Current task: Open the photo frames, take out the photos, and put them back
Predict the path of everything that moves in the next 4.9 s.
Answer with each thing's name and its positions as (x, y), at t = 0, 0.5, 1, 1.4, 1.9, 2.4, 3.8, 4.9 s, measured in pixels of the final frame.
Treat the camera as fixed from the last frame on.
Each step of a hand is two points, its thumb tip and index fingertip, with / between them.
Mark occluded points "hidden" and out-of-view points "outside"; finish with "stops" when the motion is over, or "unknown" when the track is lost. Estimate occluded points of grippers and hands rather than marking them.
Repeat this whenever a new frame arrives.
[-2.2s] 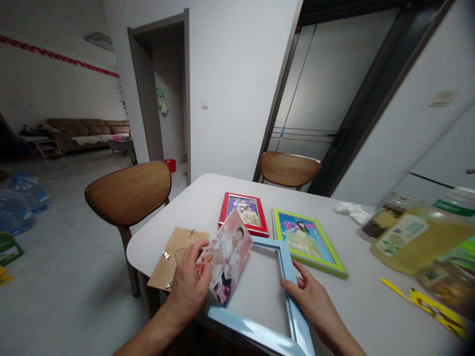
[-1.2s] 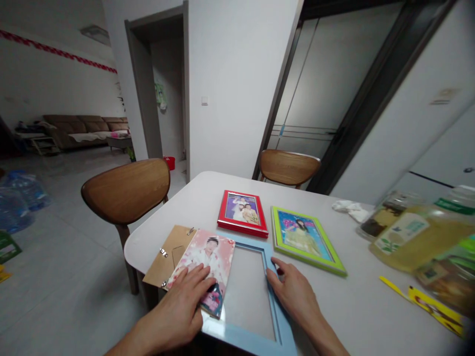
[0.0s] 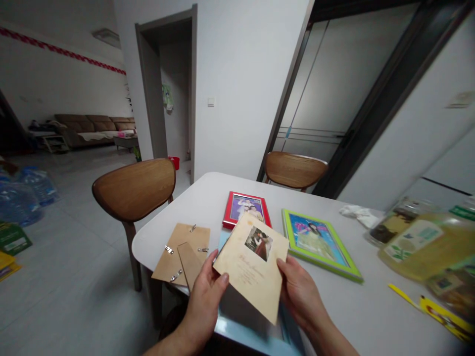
brown backing board with stand: (183, 254) (183, 254) (183, 254) (183, 254) (183, 254) (185, 259) (254, 275) (249, 274)
pink wedding photo with cream backing sheet: (252, 264) (255, 284) (255, 282) (254, 283) (253, 280) (253, 280) hidden hidden
left hand: (228, 275)/(223, 253) (238, 347)/(238, 295) (238, 342)/(248, 308) (234, 339)/(246, 319) (234, 337)/(245, 315) (176, 292)/(184, 263) (238, 300)/(241, 290) (245, 331)/(241, 309)
right hand: (274, 258)/(267, 245) (273, 266)/(273, 251) (273, 263)/(272, 254) (268, 274)/(268, 262) (268, 310)/(264, 300) (218, 285)/(215, 270) (275, 318)/(270, 295) (273, 270)/(268, 271)

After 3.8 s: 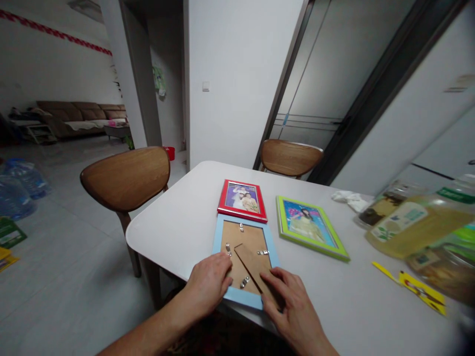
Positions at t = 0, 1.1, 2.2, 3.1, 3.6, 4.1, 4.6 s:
light blue photo frame: (246, 259) (246, 259) (246, 259) (246, 259) (246, 259) (254, 258) (322, 225)
brown backing board with stand: (246, 257) (241, 256) (241, 256) (241, 256) (241, 256) (256, 259) hidden
left hand: (231, 281)/(234, 271) (237, 308)/(233, 289) (234, 311)/(230, 289) (233, 310)/(230, 289) (235, 314)/(234, 281) (237, 304)/(231, 290) (316, 235)/(294, 207)
right hand: (266, 295)/(261, 275) (265, 252)/(260, 253) (239, 270)/(230, 271) (239, 225)/(239, 228) (239, 223)/(241, 225) (286, 244)/(276, 243) (334, 237)/(329, 226)

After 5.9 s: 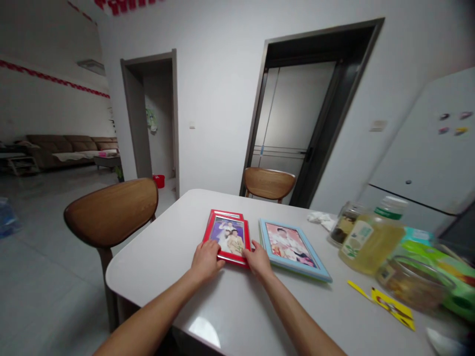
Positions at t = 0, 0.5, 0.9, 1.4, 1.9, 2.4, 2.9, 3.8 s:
large red photo frame: (228, 238) (234, 256) (222, 295) stops
left hand: (224, 260)/(223, 251) (233, 245)/(233, 234) (205, 283)/(204, 263) (200, 293)/(200, 267) stops
right hand: (243, 248)/(248, 238) (232, 260)/(235, 237) (234, 286)/(232, 270) (249, 289)/(242, 281) (245, 280)/(241, 276) (206, 271)/(206, 277) (222, 261)/(219, 256) (229, 302)/(226, 285)

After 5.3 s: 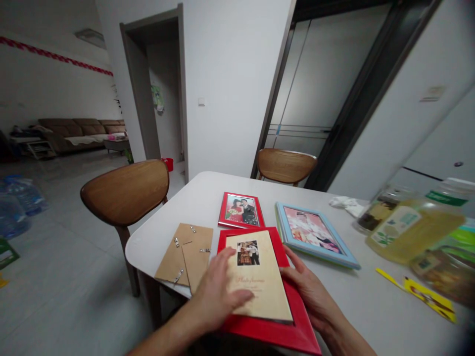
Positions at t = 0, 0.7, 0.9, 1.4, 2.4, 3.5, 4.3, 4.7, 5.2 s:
brown backing board with stand: (186, 255) (186, 255) (186, 255) (186, 255) (186, 255) (186, 255) (188, 255) (186, 256) (254, 274)
purple wedding photo with cream backing sheet: (255, 273) (214, 261) (215, 263) (217, 263) (248, 265) (258, 273) (258, 275) (258, 275) hidden
left hand: (241, 288)/(233, 250) (192, 266)/(189, 248) (193, 273)/(194, 256) (213, 295)/(219, 267) (233, 262)/(224, 242) (241, 311)/(242, 284) (186, 290)/(187, 256) (172, 286)/(179, 264) (246, 316)/(247, 281)
right hand: (277, 264)/(279, 245) (281, 267)/(284, 254) (283, 268)/(285, 255) (252, 260)/(251, 246) (267, 260)/(264, 242) (275, 261)/(265, 248) (244, 265)/(243, 254) (191, 288)/(190, 267) (280, 310)/(271, 287)

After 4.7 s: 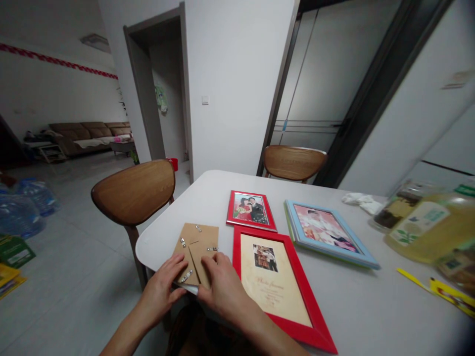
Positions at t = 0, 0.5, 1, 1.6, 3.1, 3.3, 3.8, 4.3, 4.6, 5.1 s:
large red photo frame: (272, 280) (272, 280) (272, 280) (272, 280) (272, 280) (272, 280) (272, 280) (272, 280) (268, 274) (286, 252)
brown backing board with stand: (195, 255) (267, 273) (265, 269) (264, 271) (264, 271) (264, 271) (264, 271) (264, 271) (266, 272) (277, 249)
left hand: (183, 285)/(188, 263) (260, 317)/(259, 281) (258, 309)/(258, 285) (259, 333)/(253, 302) (255, 331)/(249, 306) (256, 332)/(249, 307) (254, 332)/(250, 306) (255, 329)/(249, 305) (262, 339)/(255, 304) (265, 294)/(257, 291)
right hand: (202, 287)/(200, 266) (296, 311)/(285, 287) (287, 309)/(279, 287) (275, 325)/(260, 300) (239, 255)/(238, 261) (243, 254)/(239, 257) (254, 233)/(255, 238) (253, 233)/(257, 236) (260, 230)/(262, 237) (288, 262)/(271, 260)

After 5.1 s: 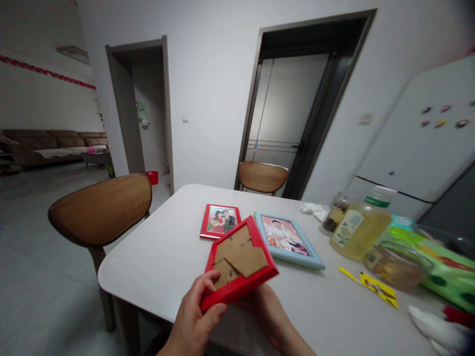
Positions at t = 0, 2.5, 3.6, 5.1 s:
large red photo frame: (238, 261) (283, 237) stops
small red photo frame with couple portrait: (221, 222) (230, 259) (206, 258) (222, 265)
left hand: (223, 304)/(218, 302) (239, 331)/(238, 292) (190, 260)/(187, 239) (209, 307)/(206, 291)
right hand: (249, 271)/(236, 271) (238, 302)/(228, 286) (213, 287)/(218, 263) (217, 276)/(213, 276)

